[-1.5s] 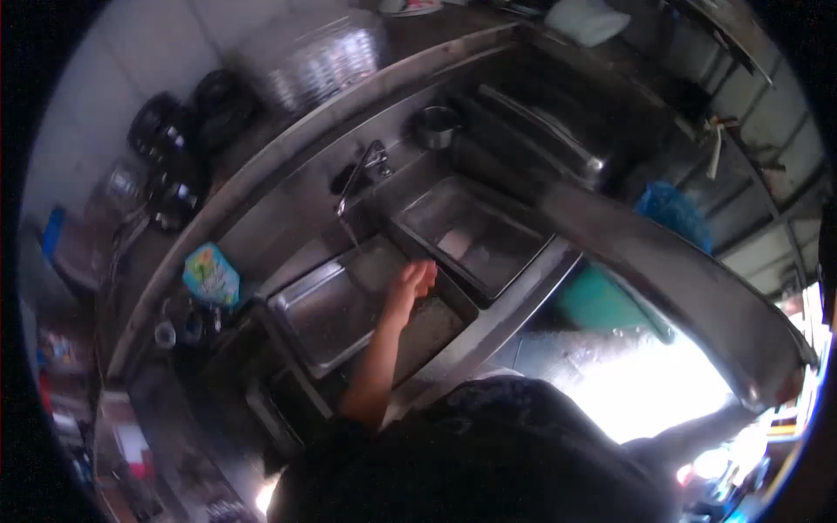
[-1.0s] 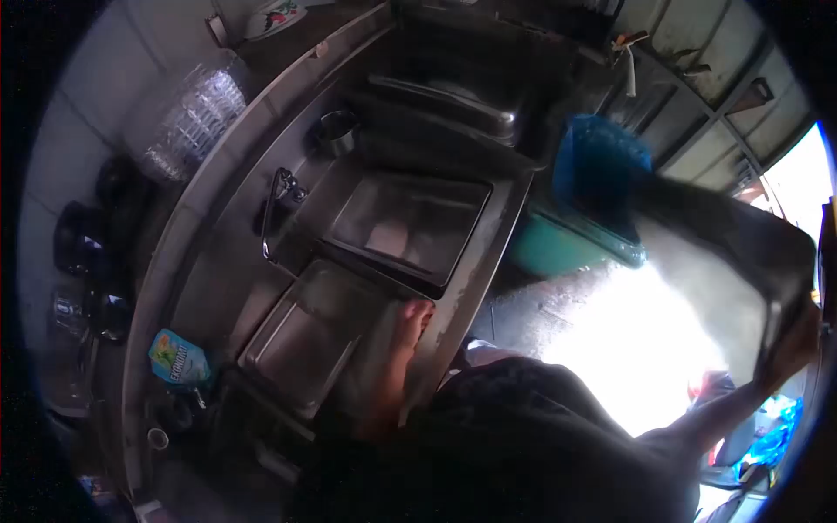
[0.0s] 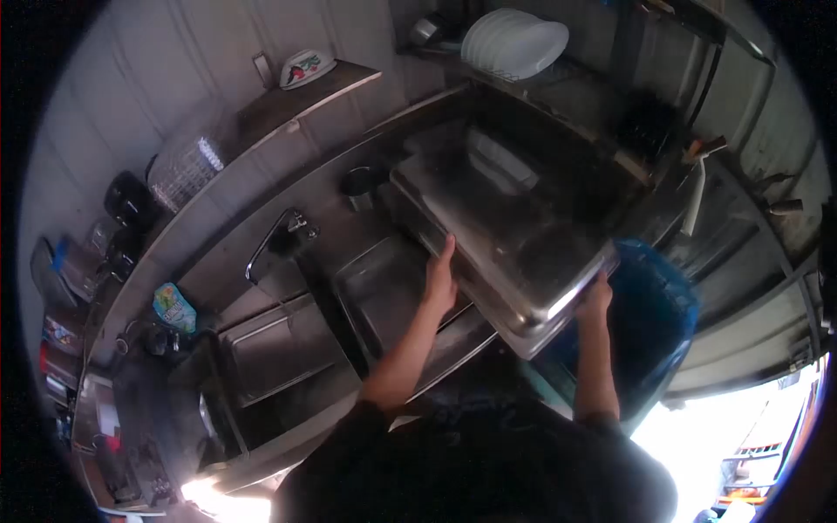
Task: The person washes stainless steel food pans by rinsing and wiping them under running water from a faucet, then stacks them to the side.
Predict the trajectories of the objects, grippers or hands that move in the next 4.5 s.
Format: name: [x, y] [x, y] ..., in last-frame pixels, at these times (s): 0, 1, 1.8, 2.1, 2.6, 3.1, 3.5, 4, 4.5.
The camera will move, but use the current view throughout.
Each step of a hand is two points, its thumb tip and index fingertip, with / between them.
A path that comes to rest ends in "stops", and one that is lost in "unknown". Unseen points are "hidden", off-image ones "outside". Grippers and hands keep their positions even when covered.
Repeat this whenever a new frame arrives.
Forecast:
large stainless steel food pan: [504, 229] [493, 185] [484, 156] stops
large stainless steel food pan: [387, 294] [387, 294] [387, 294] [396, 294] [389, 255] [413, 239] [345, 282] [256, 398] [259, 365]
left hand: [449, 237]/[459, 242] [396, 483]/[396, 483] [380, 464]/[383, 463] [396, 504]/[397, 501] [320, 499]/[328, 498] [260, 415]/[265, 409] [246, 362]/[256, 354] [192, 449]/[201, 447] [193, 421]/[200, 418]
right hand: [604, 268]/[590, 263] [553, 205]/[558, 205] [422, 314]/[425, 309] [404, 357]/[410, 346] [328, 265]/[342, 255] [425, 140]/[441, 126] [397, 236]/[400, 236] [301, 306]/[301, 312] [281, 274]/[286, 278]

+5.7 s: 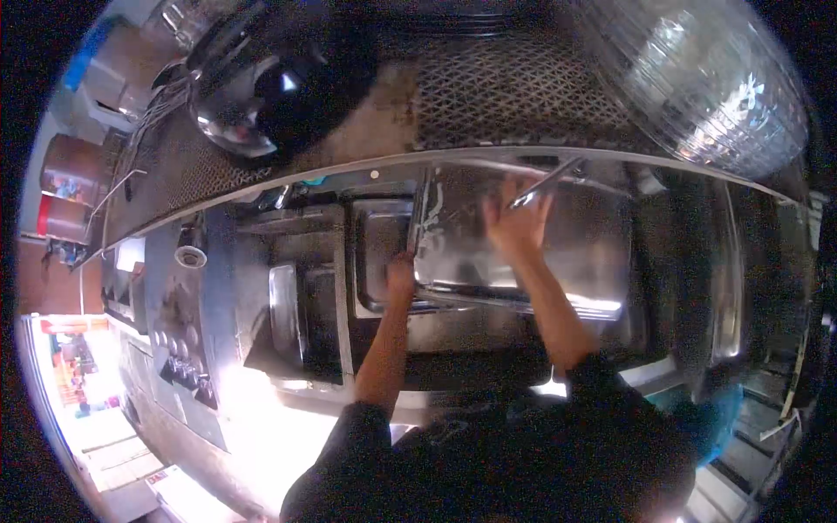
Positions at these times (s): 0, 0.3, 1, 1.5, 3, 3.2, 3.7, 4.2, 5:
large stainless steel food pan: [523, 242] [525, 238] [527, 234] [537, 245] [545, 240] [544, 244] [556, 270] [556, 271] [546, 277]
left hand: [413, 256]/[410, 250] [423, 249]/[428, 252] [423, 242]/[424, 241] [507, 228]/[488, 195] [541, 283]/[537, 246] [547, 289]/[542, 247] [502, 223]/[490, 197] [511, 300]/[515, 286] [466, 405]/[463, 403]
right hand: [489, 201]/[514, 173] [451, 206]/[462, 174] [519, 209]/[535, 182] [561, 233]/[584, 209] [541, 215]/[570, 192] [545, 224]/[572, 199] [543, 273]/[572, 237] [537, 267]/[566, 234] [528, 262]/[560, 231]

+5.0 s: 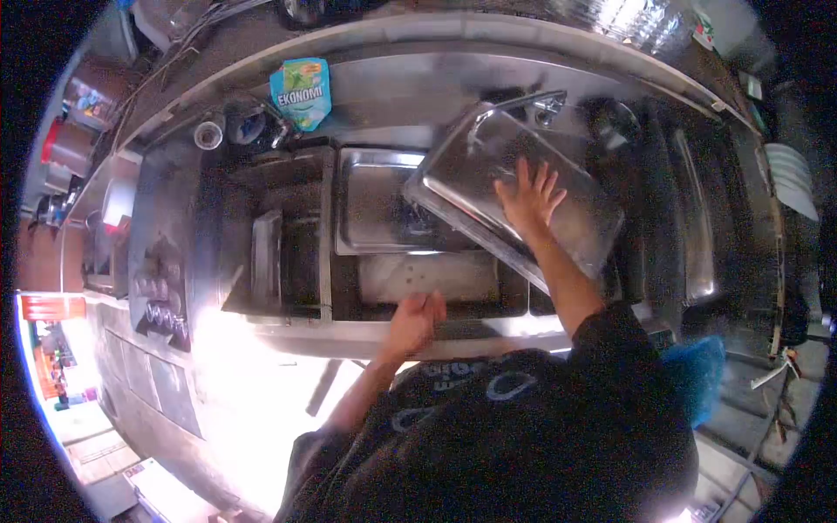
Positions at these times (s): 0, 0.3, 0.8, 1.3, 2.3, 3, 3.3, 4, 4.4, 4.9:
left hand: [446, 305]/[442, 310] [541, 515]/[559, 504] outside [406, 509]/outside [409, 516]/outside [365, 460]/[397, 440] [360, 411]/[380, 393] [382, 402]/[395, 390] [454, 339]/[455, 327] [498, 187]/[514, 163]

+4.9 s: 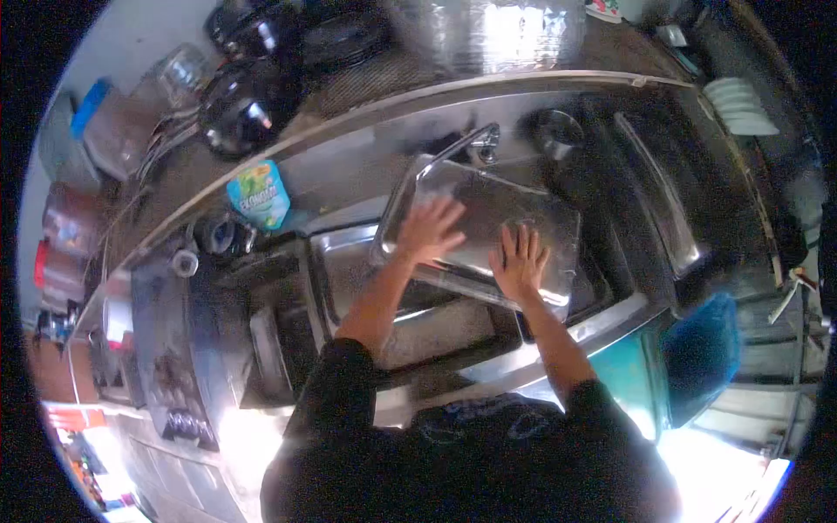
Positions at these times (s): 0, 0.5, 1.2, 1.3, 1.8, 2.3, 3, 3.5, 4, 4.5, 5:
large stainless steel food pan: [481, 233] [471, 228] [475, 222] [477, 219] [487, 218] [466, 234] [453, 224] stops
left hand: [458, 239]/[465, 212] [461, 203]/[452, 175] [429, 205]/[398, 173] [433, 205]/[401, 174] [430, 201]/[403, 177] [559, 233]/[561, 203] [472, 196]/[458, 179] [441, 199]/[436, 183] [431, 229]/[423, 185] [427, 229]/[425, 182] [424, 225]/[423, 182]
right hand: [494, 254]/[509, 228] [489, 252]/[503, 225] [433, 190]/[440, 170] [437, 189]/[443, 170] [583, 246]/[581, 250] [568, 277]/[573, 272] [572, 408]/[572, 407] [557, 401]/[554, 402] [548, 412]/[544, 411] [553, 408]/[549, 407] [551, 407]/[547, 404]

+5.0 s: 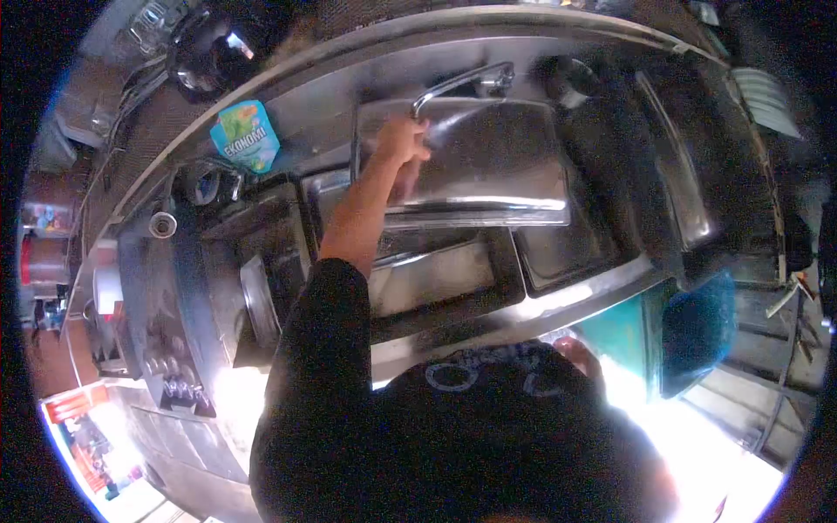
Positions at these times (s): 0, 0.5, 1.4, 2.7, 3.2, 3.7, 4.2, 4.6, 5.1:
large stainless steel food pan: [460, 162] [457, 163] [458, 160] [300, 247] [376, 278] [380, 230] [351, 210] [421, 200] [506, 176]
left hand: [428, 166]/[428, 120] [394, 194]/[362, 177] [358, 173]/[368, 184] [227, 363]/[225, 348] [255, 337]/[252, 323] [250, 277]/[259, 264] [234, 269]/[246, 253] [308, 243]/[311, 231] [395, 158]/[397, 150]
right hand: [549, 364]/[544, 360] [570, 218]/[573, 215] [573, 162]/[557, 162] [435, 171]/[426, 181] [482, 140]/[444, 145] [468, 139]/[454, 115] [446, 145]/[439, 117] [533, 160]/[527, 127] [626, 200]/[641, 171]

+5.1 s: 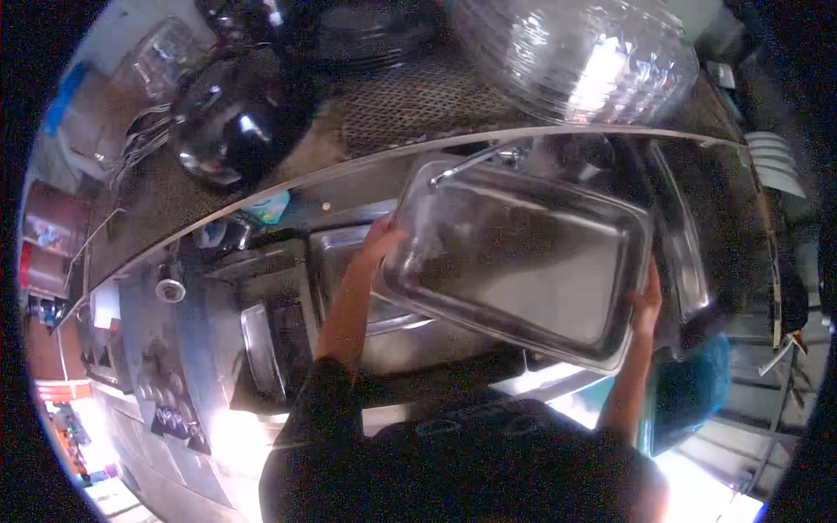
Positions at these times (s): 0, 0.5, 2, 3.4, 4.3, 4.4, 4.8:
large stainless steel food pan: [517, 259] [525, 261] [310, 340] [682, 435] [707, 275] [706, 260] [702, 234]
left hand: [407, 229]/[409, 219] [428, 210]/[418, 202] [269, 473]/[247, 460] [776, 376]/[778, 365] [692, 305]/[682, 293] [664, 335]/[656, 326] [413, 449]/[407, 445]
right hand: [631, 288]/[648, 257] [619, 300]/[632, 281] [401, 230]/[394, 218] [636, 500]/[638, 486] [724, 345]/[719, 335] [722, 328]/[715, 318] [710, 297]/[703, 288]

